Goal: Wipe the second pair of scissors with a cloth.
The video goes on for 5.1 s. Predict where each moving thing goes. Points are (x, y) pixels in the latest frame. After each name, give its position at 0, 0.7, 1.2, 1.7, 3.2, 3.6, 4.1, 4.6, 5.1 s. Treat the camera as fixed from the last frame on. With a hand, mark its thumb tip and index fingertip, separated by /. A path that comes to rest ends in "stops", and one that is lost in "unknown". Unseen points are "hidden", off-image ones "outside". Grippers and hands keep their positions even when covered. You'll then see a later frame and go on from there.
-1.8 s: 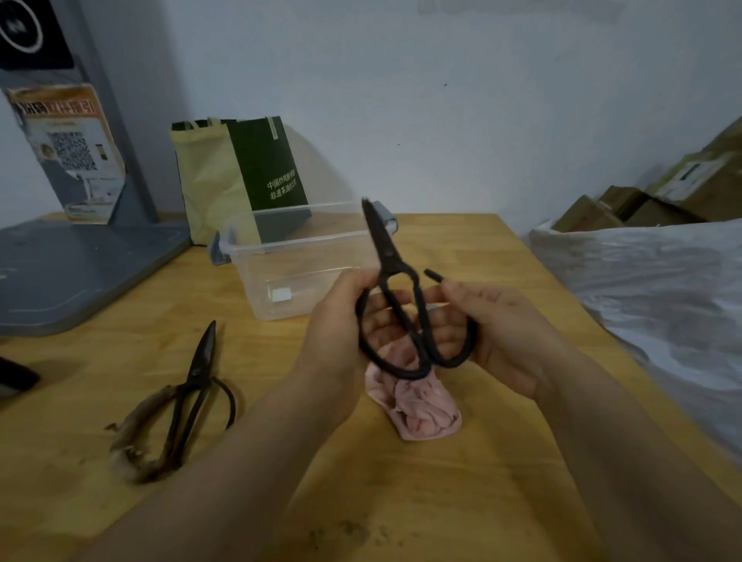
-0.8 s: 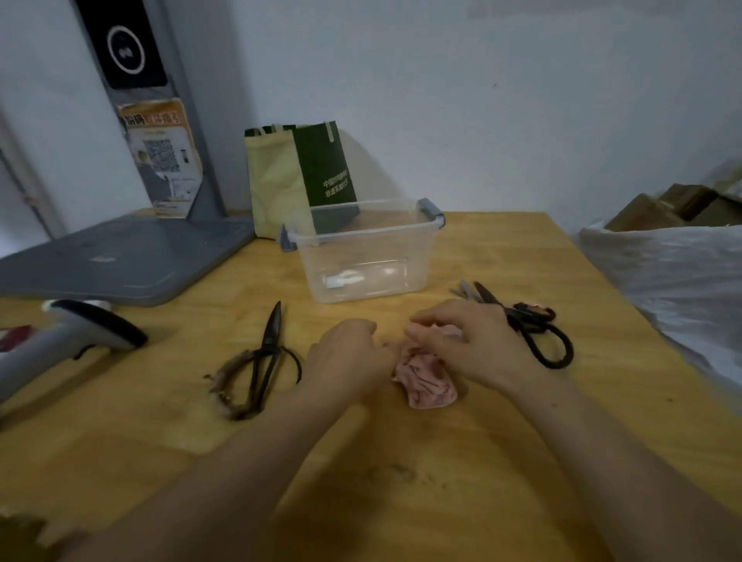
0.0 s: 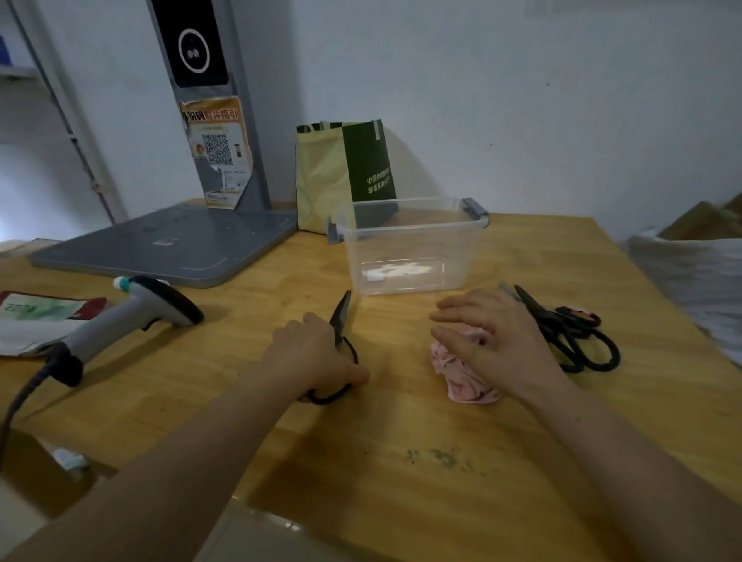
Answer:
iron scissors with wrapped handle: (335, 336) (483, 264) (478, 277) (450, 284) (471, 313) (466, 309) (475, 314) (470, 310) (465, 319)
pink cloth: (464, 366) (470, 368) (470, 368) (470, 368) (500, 331) (490, 330) (497, 333) (490, 335) (482, 339)
left hand: (369, 372)/(317, 338) (434, 280)/(460, 244) (456, 300)/(463, 306) (451, 286)/(451, 282) (477, 324)/(476, 308) (471, 328)/(472, 313) (476, 332)/(485, 315) (477, 331)/(482, 312) (473, 338)/(477, 321)
right hand: (429, 328)/(427, 317) (499, 280)/(482, 287) (505, 282)/(486, 292) (474, 289)/(455, 302) (484, 320)/(486, 302) (467, 311)/(468, 307) (483, 285)/(486, 290) (465, 303)/(469, 305) (463, 307)/(470, 315)

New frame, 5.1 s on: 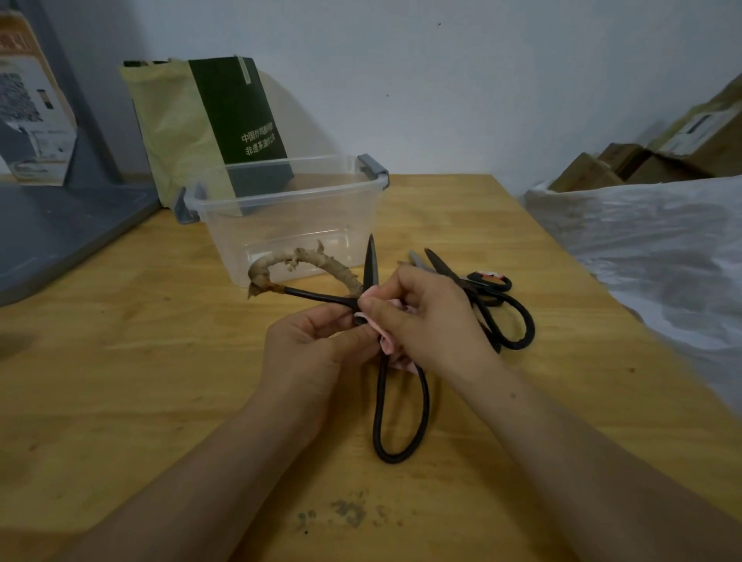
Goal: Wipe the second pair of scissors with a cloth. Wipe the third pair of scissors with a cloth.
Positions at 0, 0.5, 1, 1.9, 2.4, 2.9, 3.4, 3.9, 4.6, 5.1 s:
large black scissors: (467, 289) (467, 289) (467, 289) (467, 289) (467, 289) (467, 289) (467, 289) (462, 288) (361, 233) (220, 370)
iron scissors with wrapped handle: (366, 308) (357, 317) (358, 317) (350, 303) (353, 291) (323, 302) (314, 256) (267, 335) stops
pink cloth: (387, 333) (377, 335) (382, 336) (415, 333) (420, 330) (440, 313) (384, 380) (476, 369) (425, 392) (471, 376)
left hand: (378, 332)/(380, 309) (368, 341)/(370, 327) (369, 337)/(369, 319) (353, 318)/(352, 297) (341, 305)/(212, 220) (276, 318)/(250, 281) (339, 342)/(285, 295) (251, 385)/(252, 346) (377, 268)/(389, 276) (230, 367)/(233, 366)
right hand: (362, 294)/(372, 303) (355, 304)/(359, 310) (360, 299)/(370, 304) (396, 288)/(396, 294) (398, 287)/(402, 280) (472, 246)/(460, 243) (338, 313)/(335, 346) (477, 310)/(480, 318) (369, 322)/(376, 306) (428, 315)/(449, 325)

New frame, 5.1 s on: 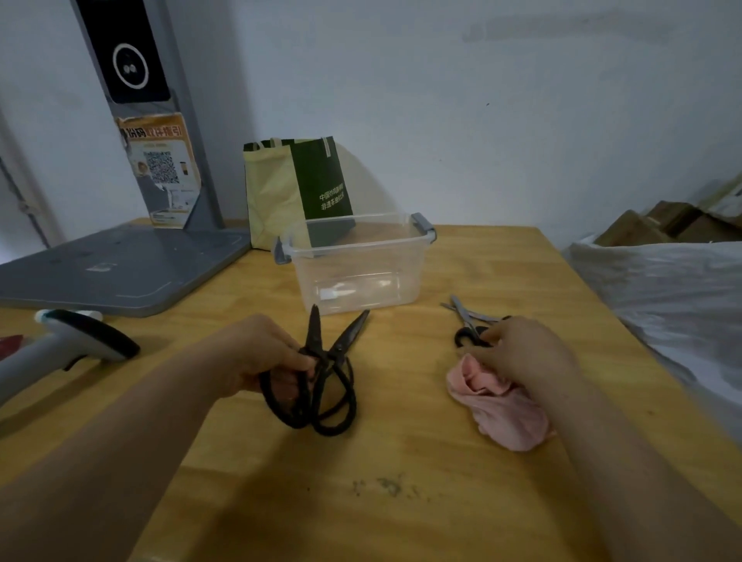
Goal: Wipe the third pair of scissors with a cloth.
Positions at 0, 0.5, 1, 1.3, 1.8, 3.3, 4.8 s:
large black scissors: (313, 365) (324, 352) stops
small silver scissors with black handles: (467, 321) (467, 321) (462, 328) (450, 294) (428, 279) (413, 312) (439, 338)
pink cloth: (499, 402) (496, 397) (492, 401) (487, 395) (481, 392) (515, 382) (477, 346)
left hand: (311, 371)/(312, 371) (410, 329)/(417, 325) (451, 332)/(443, 332) (434, 321)/(436, 313) (391, 291)/(395, 296) (427, 327)/(421, 320) (438, 351)/(447, 347)
right hand: (463, 348)/(482, 359) (468, 342)/(490, 356) (485, 351)/(483, 356) (460, 316)/(471, 310) (456, 312)/(452, 315) (483, 291)/(495, 310) (464, 308)/(462, 302)

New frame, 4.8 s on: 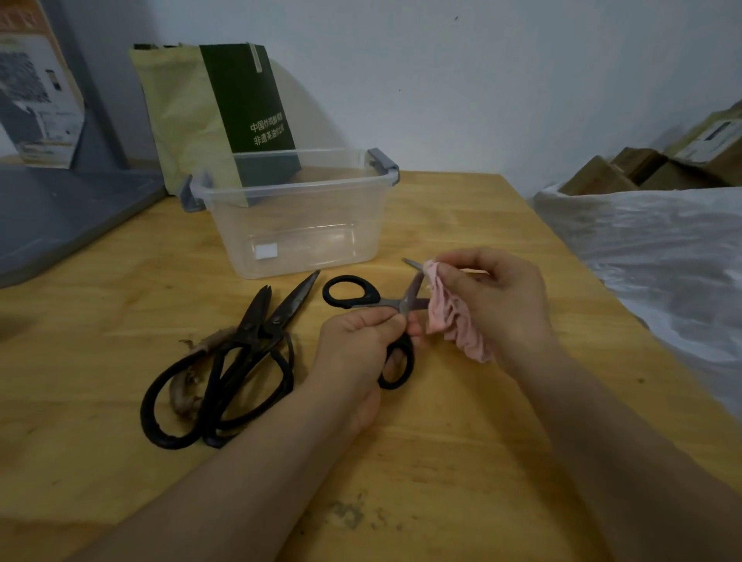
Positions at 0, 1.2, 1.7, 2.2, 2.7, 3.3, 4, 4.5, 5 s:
small silver scissors with black handles: (405, 305) (404, 302) (392, 311) (390, 311) (393, 298) (393, 296) (397, 301) (396, 301) (387, 295)
pink cloth: (452, 313) (443, 314) (430, 335) (423, 331) (431, 333) (427, 325) (438, 337) (440, 339) (447, 344)
left hand: (404, 321)/(414, 316) (404, 308)/(420, 314) (386, 300)/(409, 317) (383, 300)/(410, 324) (392, 302)/(401, 301) (393, 299)/(406, 301) (398, 305)/(419, 310) (395, 303)/(405, 301) (384, 296)/(391, 299)
right hand: (436, 266)/(434, 259) (426, 269)/(429, 267) (410, 299)/(406, 299) (401, 303)/(403, 305) (403, 303)/(411, 297) (402, 278)/(403, 298) (401, 305)/(398, 318) (403, 306)/(401, 319) (407, 313)/(409, 325)

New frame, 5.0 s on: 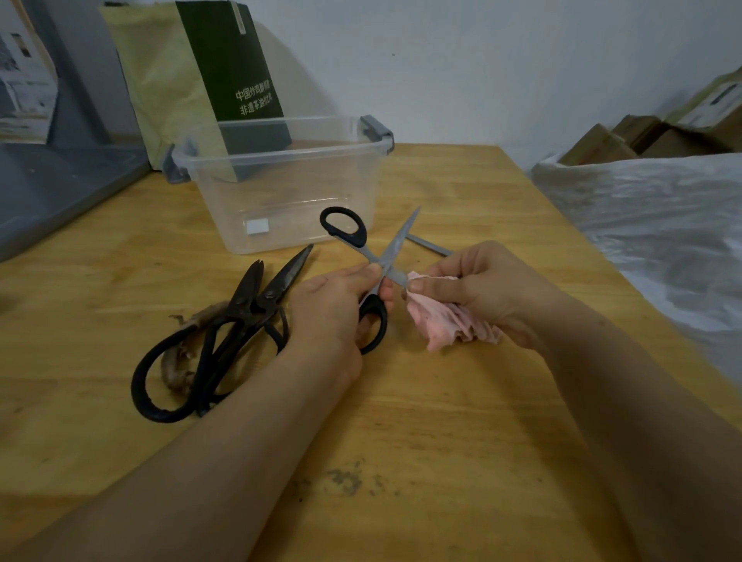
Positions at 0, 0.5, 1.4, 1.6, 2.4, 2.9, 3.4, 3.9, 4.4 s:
small silver scissors with black handles: (383, 265) (376, 265) (377, 265) (373, 262) (388, 282) (396, 293) (400, 296) (393, 275) (392, 271)
pink cloth: (445, 314) (448, 319) (448, 319) (459, 318) (414, 290) (430, 312) (436, 319) (434, 304) (442, 283)
left hand: (380, 267)/(387, 270) (371, 264)/(380, 271) (373, 264)/(382, 272) (368, 262)/(378, 268) (373, 281)/(409, 285) (373, 257)/(402, 276) (379, 255)/(402, 286) (391, 273)/(402, 282) (393, 266)/(404, 276)
right hand: (404, 284)/(405, 296) (406, 290)/(411, 301) (403, 285)/(408, 300) (416, 289)/(425, 305) (388, 272)/(391, 253) (400, 302)/(392, 299) (403, 312)/(398, 308) (398, 291)/(406, 277) (422, 247)/(420, 251)

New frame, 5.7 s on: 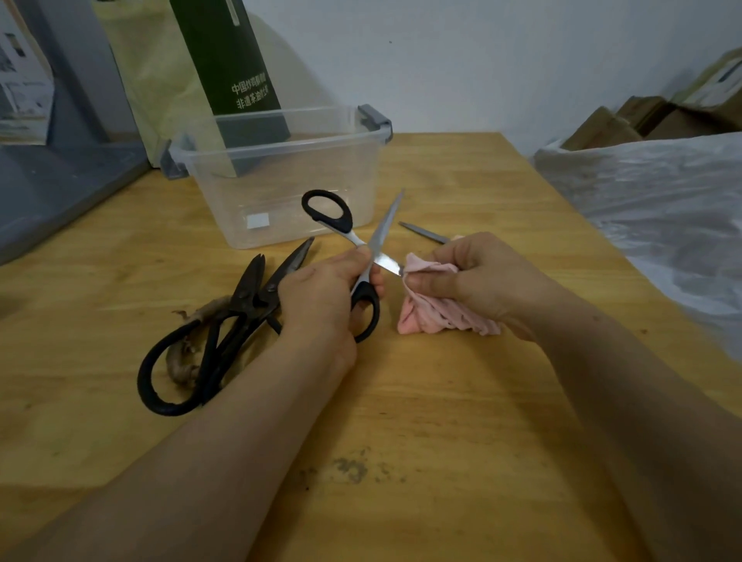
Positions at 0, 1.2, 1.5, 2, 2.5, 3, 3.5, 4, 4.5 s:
small silver scissors with black handles: (373, 255) (389, 258) (391, 270) (391, 268) (392, 268) (394, 272) (398, 276) (402, 277) (392, 264)
pink cloth: (438, 301) (472, 247) (407, 270) (439, 268) (416, 262) (418, 273) (431, 280) (444, 276) (451, 269)
left hand: (369, 251)/(376, 260) (387, 282)/(395, 262) (403, 292)/(410, 269) (397, 292)/(398, 271) (400, 285)/(412, 284) (398, 283)/(415, 290) (400, 288)/(420, 298) (401, 286)/(425, 290) (394, 272)/(417, 280)
right hand: (401, 275)/(401, 285) (465, 199)/(469, 177) (389, 268)/(380, 266) (416, 236)/(419, 239) (405, 249)/(398, 245) (401, 256)/(395, 252) (408, 248)/(403, 244) (421, 238)/(415, 234) (441, 228)/(456, 221)

